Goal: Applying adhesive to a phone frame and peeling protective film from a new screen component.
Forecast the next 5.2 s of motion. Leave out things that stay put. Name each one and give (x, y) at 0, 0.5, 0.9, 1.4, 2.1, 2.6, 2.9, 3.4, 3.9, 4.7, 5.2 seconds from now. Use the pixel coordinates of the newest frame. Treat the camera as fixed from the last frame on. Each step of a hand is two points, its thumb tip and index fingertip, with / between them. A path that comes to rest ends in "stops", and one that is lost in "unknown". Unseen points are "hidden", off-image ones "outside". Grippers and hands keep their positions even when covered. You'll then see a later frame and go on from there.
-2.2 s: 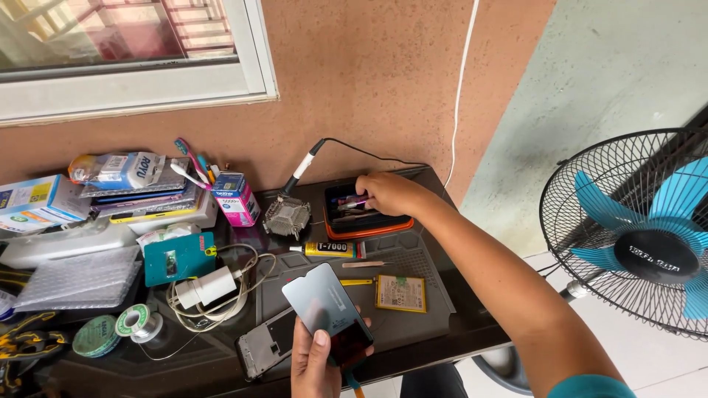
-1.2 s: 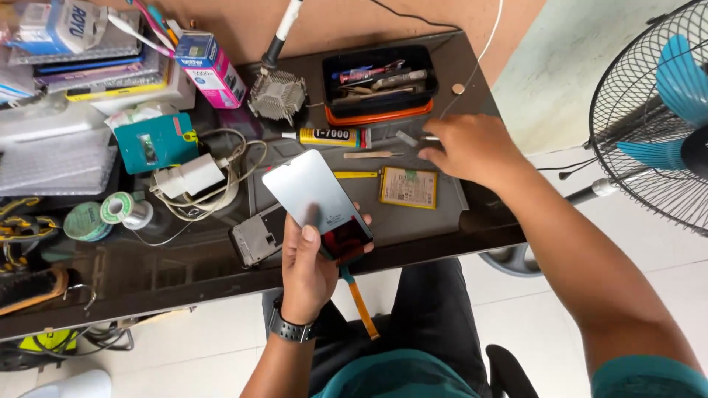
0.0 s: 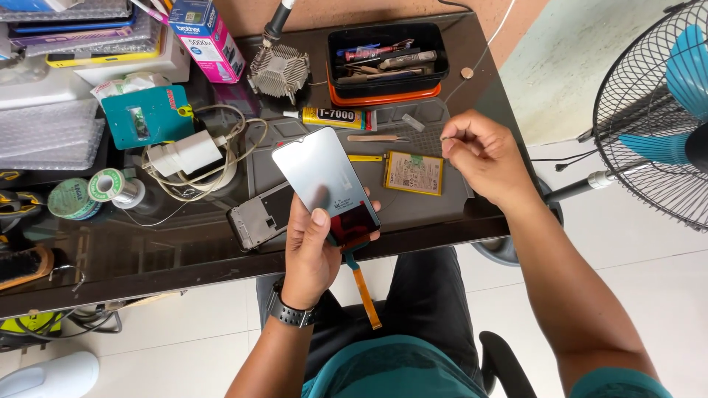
phone screen with orange flex cable: (325, 188) (326, 188) (322, 180) (337, 187) (350, 177) stops
purple craft knife: (447, 138) (459, 136) (469, 135) (467, 155) (445, 166) (435, 166) (430, 166) (427, 164) (428, 166) (426, 169) (427, 173)
left hand: (320, 208)/(331, 177) (320, 210)/(331, 177) (296, 208)/(335, 174) (296, 191)/(355, 178) (366, 218)/(360, 189) (349, 196)/(357, 171) (346, 197)/(354, 172) (343, 192)/(352, 172) (335, 189)/(355, 174) (326, 194)/(358, 180) (364, 202)/(360, 177)
right hand: (450, 146)/(445, 137) (442, 144)/(438, 138) (449, 135)/(451, 147) (466, 133)/(474, 103) (411, 186)/(405, 173) (400, 181)/(404, 178) (393, 180)/(399, 176) (390, 179)/(396, 175) (391, 181)/(398, 176) (388, 185)/(393, 181) (387, 190)/(392, 185)

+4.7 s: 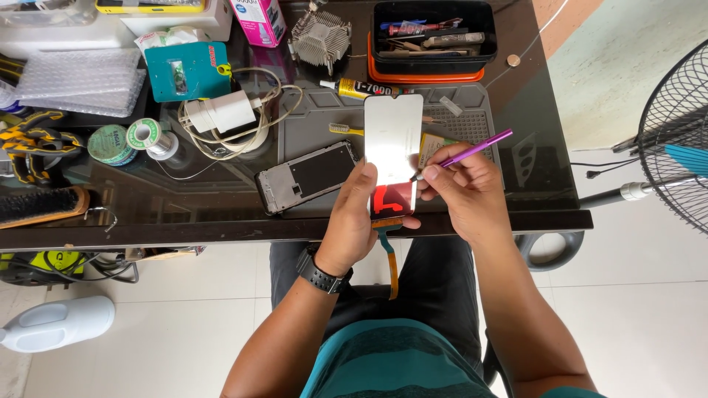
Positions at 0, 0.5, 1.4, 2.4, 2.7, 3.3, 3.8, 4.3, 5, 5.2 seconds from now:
phone screen with orange flex cable: (392, 154) (390, 153) (380, 150) (379, 145) (375, 146) (381, 149) (382, 151) (374, 152) (367, 148) (368, 149)
purple craft knife: (465, 155) (466, 159) (506, 128) (458, 121) stops
red protective film: (392, 198) (397, 202) (385, 189) (378, 187) (378, 188) (386, 192) (387, 194) (384, 194) stops
left hand: (364, 167)/(394, 159) (401, 180)/(398, 155) (403, 178)/(396, 168) (403, 180)/(394, 167) (403, 178)/(392, 165) (348, 155)/(393, 144) (344, 154)/(398, 148) (339, 164)/(392, 150) (329, 158)/(385, 146) (328, 159)/(384, 149)
right hand: (424, 167)/(430, 163) (423, 172)/(428, 168) (462, 152)/(460, 144) (414, 196)/(412, 177) (407, 190)/(408, 177) (407, 179)/(406, 177) (408, 182)/(407, 184) (403, 183)/(403, 185) (400, 189)/(399, 170) (401, 191)/(401, 170)

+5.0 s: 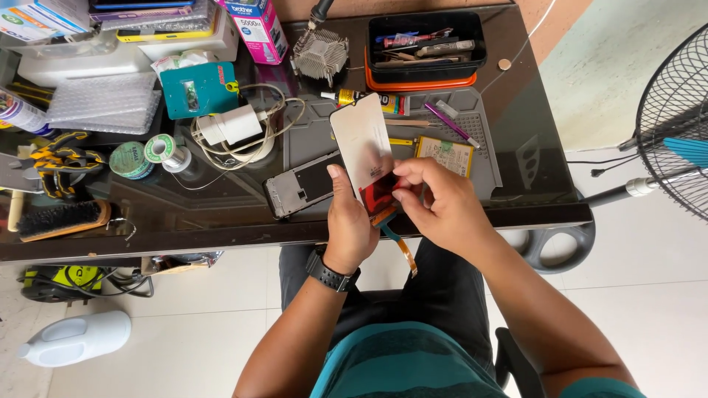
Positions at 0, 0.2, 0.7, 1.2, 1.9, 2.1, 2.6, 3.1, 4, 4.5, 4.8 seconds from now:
purple craft knife: (451, 125) (451, 125) (451, 125) (451, 125) (451, 125) (445, 116) (469, 98) (470, 131) (442, 142) (440, 152) (441, 164)
left hand: (330, 164)/(383, 150) (330, 165)/(382, 153) (327, 165)/(380, 151) (328, 168)/(382, 152) (319, 170)/(385, 158) (318, 169)/(383, 162) (324, 166)/(383, 155) (328, 163)/(390, 159) (330, 161)/(394, 163) (331, 164)/(394, 161) (326, 162)/(388, 155)
right hand: (399, 189)/(397, 172) (400, 192)/(399, 171) (397, 197)/(392, 173) (406, 197)/(402, 173) (444, 149)/(439, 142) (461, 125)/(458, 120) (470, 121)/(470, 122) (446, 148)/(451, 133) (416, 160)/(420, 150) (408, 170)/(413, 160) (404, 181)/(416, 164)

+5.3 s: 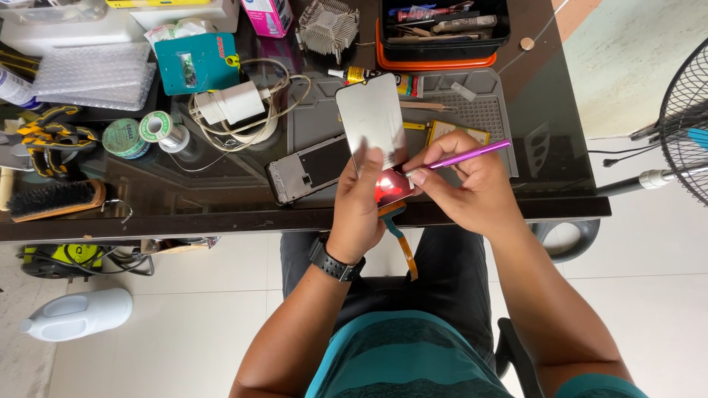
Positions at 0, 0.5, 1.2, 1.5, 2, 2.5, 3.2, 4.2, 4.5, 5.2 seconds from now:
phone screen with orange flex cable: (375, 139) (373, 141) (371, 141) (369, 140) (373, 139) (373, 138) (372, 141) (355, 139) (352, 142) (337, 159)
purple craft knife: (457, 159) (499, 89) (450, 100) stops
red protective film: (392, 185) (397, 189) (398, 187) (394, 192) (381, 182) (391, 187) (479, 92) (536, 1) outside outside
left hand: (370, 147)/(395, 140) (400, 169)/(393, 154) (396, 169)/(388, 163) (394, 165)/(387, 163) (339, 149)/(395, 136) (343, 146)/(391, 131) (338, 146)/(399, 146) (321, 146)/(387, 140) (316, 151)/(387, 143) (340, 186)/(356, 131)
right hand: (415, 172)/(426, 162) (455, 127)/(463, 117) (425, 172)/(421, 154) (410, 172)/(406, 167) (406, 175)/(404, 179) (409, 166)/(409, 161) (499, 72)/(495, 59) (465, 167)/(458, 160) (527, 103)/(519, 96) (481, 115)/(474, 106)

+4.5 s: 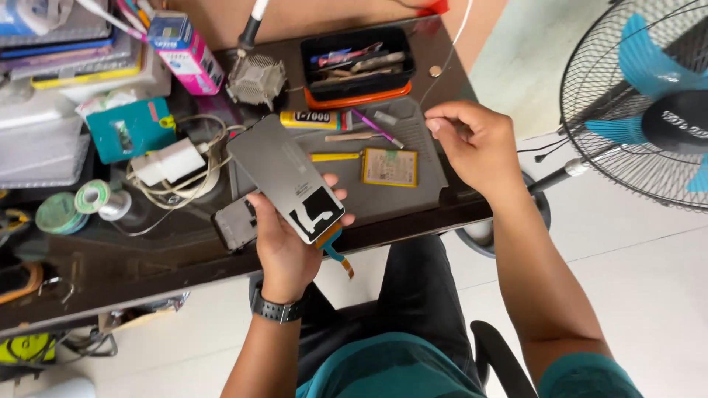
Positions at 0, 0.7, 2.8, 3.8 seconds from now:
phone screen with orange flex cable: (285, 178) (274, 196) (288, 217) (133, 291)
red protective film: (433, 7) (433, 7) (422, 1) (88, 154)
left hand: (252, 192)/(319, 174) (277, 220)/(290, 168) (283, 188)/(319, 188) (133, 333)/(143, 239)
right hand: (437, 120)/(427, 115) (403, 135)/(395, 128) (447, 53)/(438, 33) (101, 142)/(111, 149)

